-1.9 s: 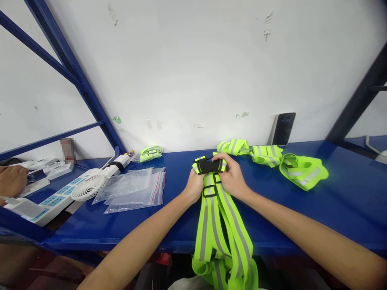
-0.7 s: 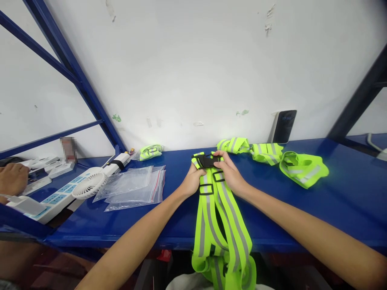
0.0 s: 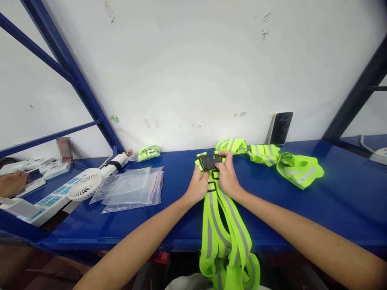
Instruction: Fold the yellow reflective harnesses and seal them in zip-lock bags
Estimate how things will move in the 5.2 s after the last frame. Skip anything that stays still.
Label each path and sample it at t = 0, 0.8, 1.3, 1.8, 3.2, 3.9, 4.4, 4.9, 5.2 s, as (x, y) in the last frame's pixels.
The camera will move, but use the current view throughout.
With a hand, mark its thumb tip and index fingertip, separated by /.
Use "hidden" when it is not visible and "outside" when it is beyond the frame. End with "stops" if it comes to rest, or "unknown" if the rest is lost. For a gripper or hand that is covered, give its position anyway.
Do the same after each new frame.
yellow reflective harness with black buckle: (223, 216) (218, 216) (206, 217) (211, 219) (207, 214) (216, 213) (217, 213) (218, 212) (209, 212)
left hand: (211, 170)/(210, 161) (215, 170)/(208, 161) (211, 171)/(206, 161) (200, 159)/(211, 164) (208, 170)/(206, 163) (207, 170)/(205, 165) (212, 169)/(211, 164) (216, 176)/(214, 167) (215, 176)/(214, 168)
right hand: (218, 164)/(219, 156) (211, 162)/(212, 149) (209, 166)/(206, 152) (212, 168)/(207, 162) (207, 169)/(208, 162) (212, 165)/(210, 155) (213, 165)/(210, 155) (214, 165)/(211, 157) (217, 164)/(211, 153)

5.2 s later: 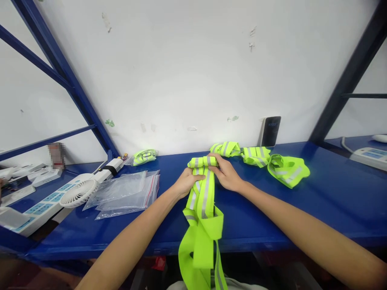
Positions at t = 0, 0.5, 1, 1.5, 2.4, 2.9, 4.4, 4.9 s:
yellow reflective harness with black buckle: (204, 213) (206, 215) (206, 212) (206, 210) (209, 200) (207, 200) (201, 187) (203, 186)
left hand: (209, 177)/(209, 170) (205, 174)/(202, 169) (208, 177)/(206, 169) (207, 176)/(207, 166) (205, 171)/(207, 164) (211, 177)/(211, 169) (205, 170)/(199, 158) (212, 178)/(211, 174)
right hand: (211, 166)/(205, 156) (210, 175)/(201, 166) (206, 175)/(206, 157) (206, 175)/(205, 159) (208, 168)/(209, 152) (210, 170)/(206, 156) (206, 166)/(206, 159) (204, 172)/(203, 153)

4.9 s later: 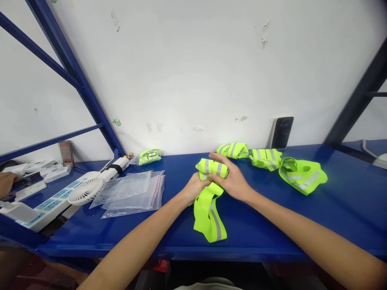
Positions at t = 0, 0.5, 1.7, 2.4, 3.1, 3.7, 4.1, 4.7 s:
yellow reflective harness with black buckle: (210, 189) (220, 167) (219, 165) (220, 162) (216, 161) (218, 165) (216, 173) (218, 169)
left hand: (219, 181)/(218, 176) (202, 167)/(198, 158) (209, 182)/(216, 180) (209, 176)/(206, 173) (204, 170)/(203, 173) (214, 183)/(201, 154) (221, 191)/(213, 166) (218, 190)/(216, 181)
right hand: (211, 174)/(210, 154) (226, 154)/(229, 147) (224, 157)/(226, 154) (226, 154)/(228, 150) (223, 154)/(226, 150) (221, 156)/(222, 152) (219, 161)/(214, 156) (223, 158)/(219, 149)

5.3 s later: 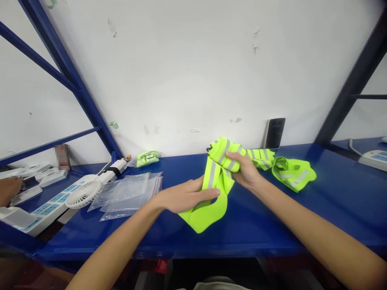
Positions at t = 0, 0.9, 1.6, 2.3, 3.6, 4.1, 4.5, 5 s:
yellow reflective harness with black buckle: (216, 179) (214, 169) (215, 170) (214, 170) (219, 159) (221, 159) (221, 159) (216, 159)
left hand: (220, 195)/(224, 193) (212, 172)/(213, 171) (213, 175)/(211, 169) (206, 171)/(206, 168) (199, 163)/(203, 161) (197, 170)/(202, 172) (201, 175)/(206, 171) (186, 157)/(188, 159)
right hand: (224, 154)/(221, 147) (220, 155)/(220, 151) (219, 159)/(218, 152) (217, 162)/(216, 154) (230, 149)/(232, 141) stops

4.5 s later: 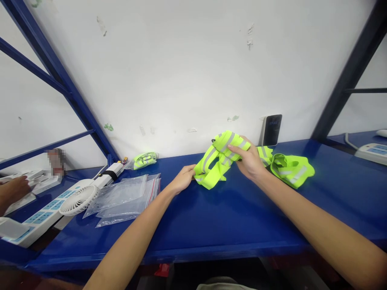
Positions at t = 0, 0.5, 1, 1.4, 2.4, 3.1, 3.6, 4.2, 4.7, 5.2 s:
yellow reflective harness with black buckle: (220, 158) (215, 158) (219, 156) (222, 155) (213, 174) (205, 180) (196, 186) (203, 176) (210, 165) (209, 169)
left hand: (200, 174)/(205, 171) (184, 156)/(186, 159) (196, 160)/(204, 165) (204, 178)/(209, 167) (220, 177)/(222, 176) (217, 180)/(216, 178) (201, 182)/(205, 175) (206, 181)/(207, 169) (212, 178)/(211, 169) (204, 167)/(205, 163)
right hand: (229, 146)/(232, 139) (227, 147)/(229, 140) (233, 143)/(237, 136) (233, 141)/(238, 135) (216, 157)/(217, 146) (214, 172)/(201, 164) (208, 193)/(193, 176) (208, 177)/(198, 167) (213, 161)/(211, 154) (211, 170)/(205, 155)

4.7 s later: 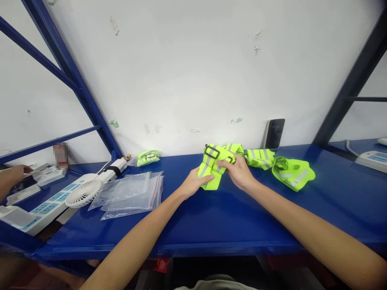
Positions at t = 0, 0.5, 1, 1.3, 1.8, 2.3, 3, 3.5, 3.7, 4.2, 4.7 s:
yellow reflective harness with black buckle: (214, 164) (212, 168) (212, 166) (213, 169) (212, 171) (211, 171) (209, 174) (209, 173) (208, 174) (207, 172) (207, 176)
left hand: (215, 177)/(214, 168) (207, 166)/(208, 163) (213, 185)/(199, 153) (215, 187)/(209, 157) (201, 174)/(207, 167) (198, 176)/(198, 161) (204, 176)/(203, 160) (204, 168)/(202, 158) (203, 168)/(201, 157) (203, 168)/(202, 158) (201, 171)/(200, 164)
right hand: (217, 160)/(216, 153) (215, 169)/(210, 154) (215, 169)/(210, 155) (214, 171)/(210, 157) (213, 173)/(209, 162) (211, 174)/(209, 159) (211, 182)/(211, 156) (209, 179)/(210, 162) (209, 181)/(209, 162) (205, 182)/(210, 156) (207, 182)/(205, 158)

